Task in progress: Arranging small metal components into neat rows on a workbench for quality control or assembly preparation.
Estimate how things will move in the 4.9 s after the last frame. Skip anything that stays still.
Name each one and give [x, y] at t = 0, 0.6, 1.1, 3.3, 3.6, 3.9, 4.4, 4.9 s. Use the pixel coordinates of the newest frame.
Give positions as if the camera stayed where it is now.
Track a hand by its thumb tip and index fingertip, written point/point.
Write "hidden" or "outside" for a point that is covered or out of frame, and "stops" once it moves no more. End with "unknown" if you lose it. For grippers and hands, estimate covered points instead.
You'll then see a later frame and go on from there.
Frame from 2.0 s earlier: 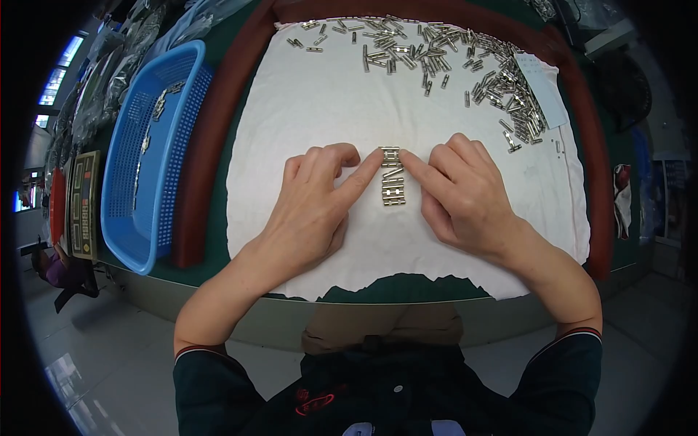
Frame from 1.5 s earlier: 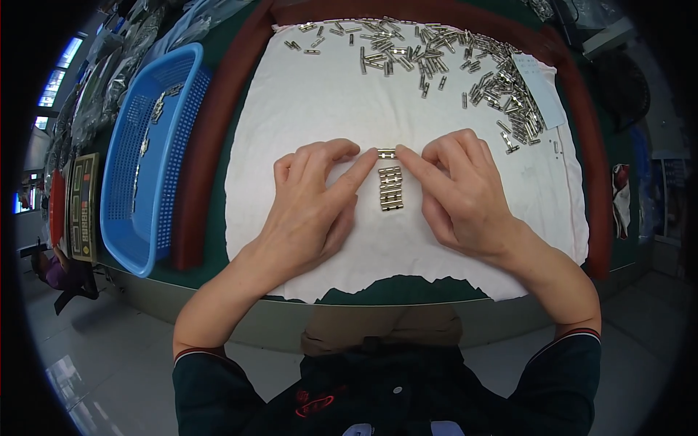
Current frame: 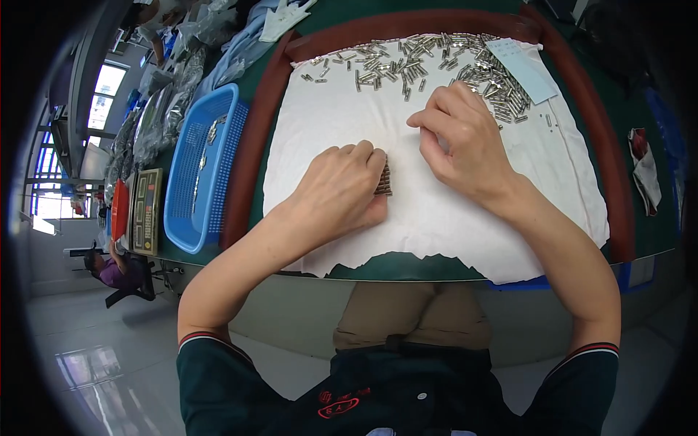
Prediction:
bunch of small metal links: hidden hidden hidden hidden [400, 96] [384, 111] [405, 146] [408, 147]
left hand: [369, 196]/[370, 166] [369, 190]/[371, 165] [369, 176]/[369, 172] [415, 98]/[405, 88] [389, 102]/[385, 97] [374, 117]/[372, 114] [390, 151]/[395, 131] [388, 155]/[397, 134]
right hand: [427, 134]/[418, 127] [424, 132]/[420, 129] [429, 135]/[421, 127] [408, 75]/[437, 69] [413, 81]/[429, 74] [407, 118]/[407, 111] [442, 156]/[443, 144] [427, 141]/[431, 140]

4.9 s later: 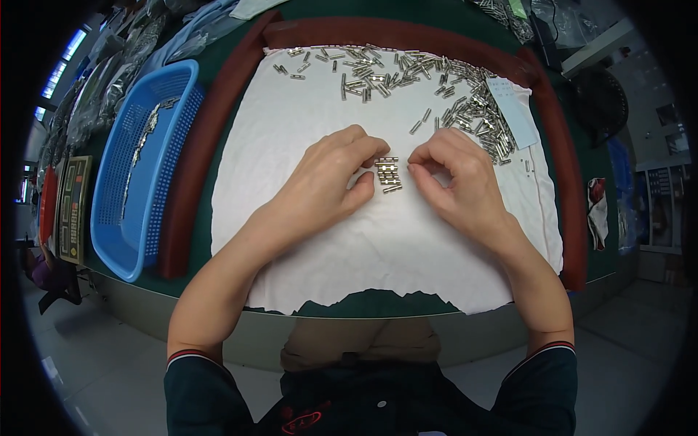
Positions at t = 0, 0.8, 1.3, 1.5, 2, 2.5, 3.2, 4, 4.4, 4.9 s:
left hand: [365, 180]/[379, 158] [355, 171]/[364, 158] [340, 214]/[381, 184] [341, 218]/[383, 191] [337, 207]/[378, 180] [336, 201]/[376, 170] [347, 196]/[357, 186] [373, 198]/[371, 172] [361, 189]/[365, 179] [365, 176]/[372, 170]
right hand: [412, 171]/[417, 171] [418, 184]/[413, 177] [420, 204]/[402, 185] [422, 208]/[401, 189] [424, 198]/[399, 174] [425, 194]/[398, 167] [418, 197]/[415, 190] [431, 159]/[436, 162] [436, 147]/[441, 151] [432, 147]/[439, 152]

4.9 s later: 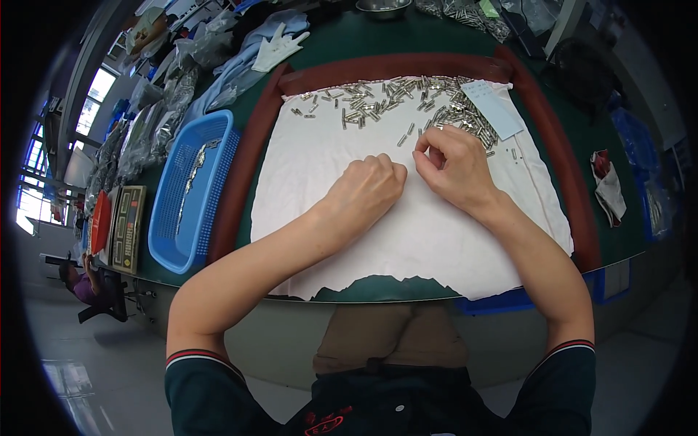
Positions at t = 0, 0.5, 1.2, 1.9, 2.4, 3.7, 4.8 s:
bunch of small metal links: hidden hidden [351, 170] [375, 197] [381, 187] [179, 182] hidden
left hand: [370, 187]/[375, 181] [374, 184]/[379, 178] [347, 166]/[344, 181] [360, 165]/[394, 180] [363, 167]/[396, 162] [166, 173]/[182, 155] [365, 125]/[354, 112]
right hand: [419, 153]/[424, 156] [418, 154]/[421, 155] [407, 179]/[405, 170] [392, 192]/[396, 188] [395, 183]/[401, 180] [399, 175]/[404, 176] [371, 108]/[362, 100]

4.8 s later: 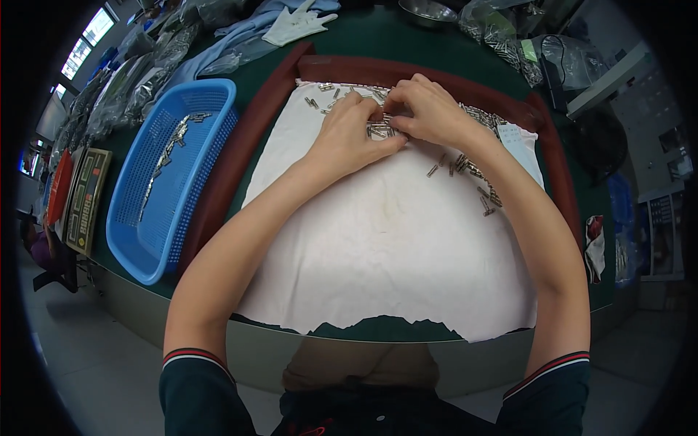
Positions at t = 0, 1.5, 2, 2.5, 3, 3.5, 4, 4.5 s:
bunch of small metal links: [381, 126] [398, 211] [395, 210] [399, 209] stops
left hand: [386, 139]/[375, 120] [374, 228]/[373, 208] [377, 225]/[375, 211] [346, 191]/[353, 184] [379, 169]/[393, 160] [378, 180]/[395, 172] [373, 189]/[395, 177] [373, 214]/[378, 207]
right hand: [395, 121]/[386, 109] [428, 203]/[430, 197] [414, 214]/[414, 206] [420, 201]/[422, 199] [412, 189]/[408, 181] [410, 183]/[410, 180] [408, 232]/[423, 227] [419, 218]/[424, 218]

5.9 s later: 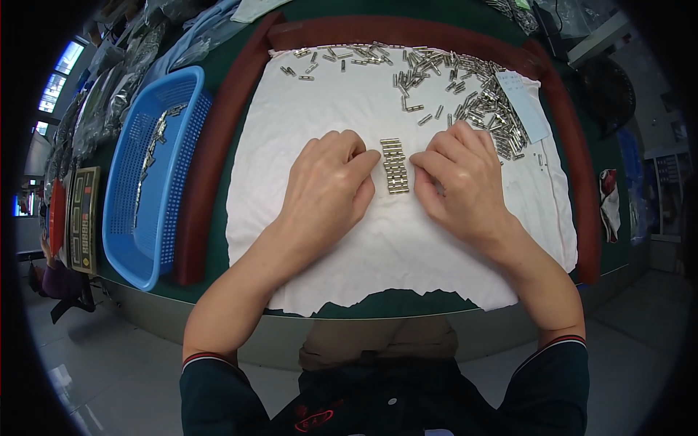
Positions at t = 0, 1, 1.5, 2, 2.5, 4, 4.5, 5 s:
left hand: [358, 176]/[371, 160] [346, 186]/[391, 151] [348, 189]/[389, 162] [352, 191]/[389, 172] [349, 186]/[384, 174] [354, 196]/[384, 181] [353, 191]/[385, 175] [352, 186]/[385, 166]
right hand: [419, 172]/[415, 166] [441, 137]/[438, 134] stops

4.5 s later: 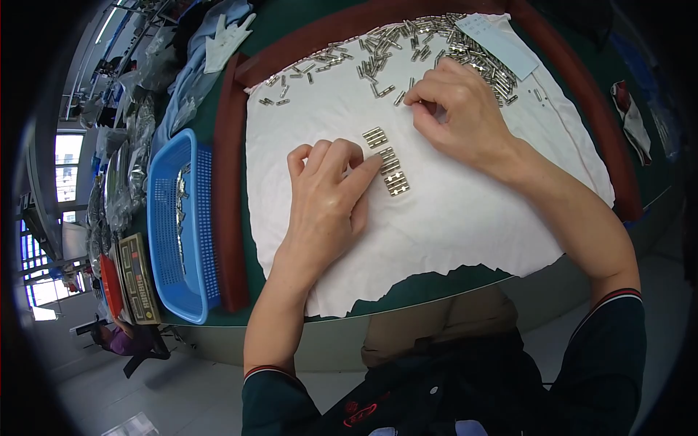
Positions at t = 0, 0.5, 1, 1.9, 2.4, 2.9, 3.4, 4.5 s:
bunch of small metal links: [387, 161] [387, 160] [388, 163] [393, 161] [393, 154] [390, 153] [390, 153] [383, 125]
left hand: [355, 188]/[377, 164] [353, 183]/[375, 155] [344, 177]/[370, 142] [310, 156]/[325, 132] [318, 150]/[330, 133] [336, 162]/[346, 146] [395, 194]/[380, 149] [383, 172]/[384, 158]
right hand: [419, 108]/[415, 108] [418, 107]/[413, 105] [420, 109]/[414, 108] [409, 158]/[386, 147] [421, 154]/[397, 152] [425, 135]/[403, 133] [418, 108]/[407, 108] [419, 103]/[409, 102]

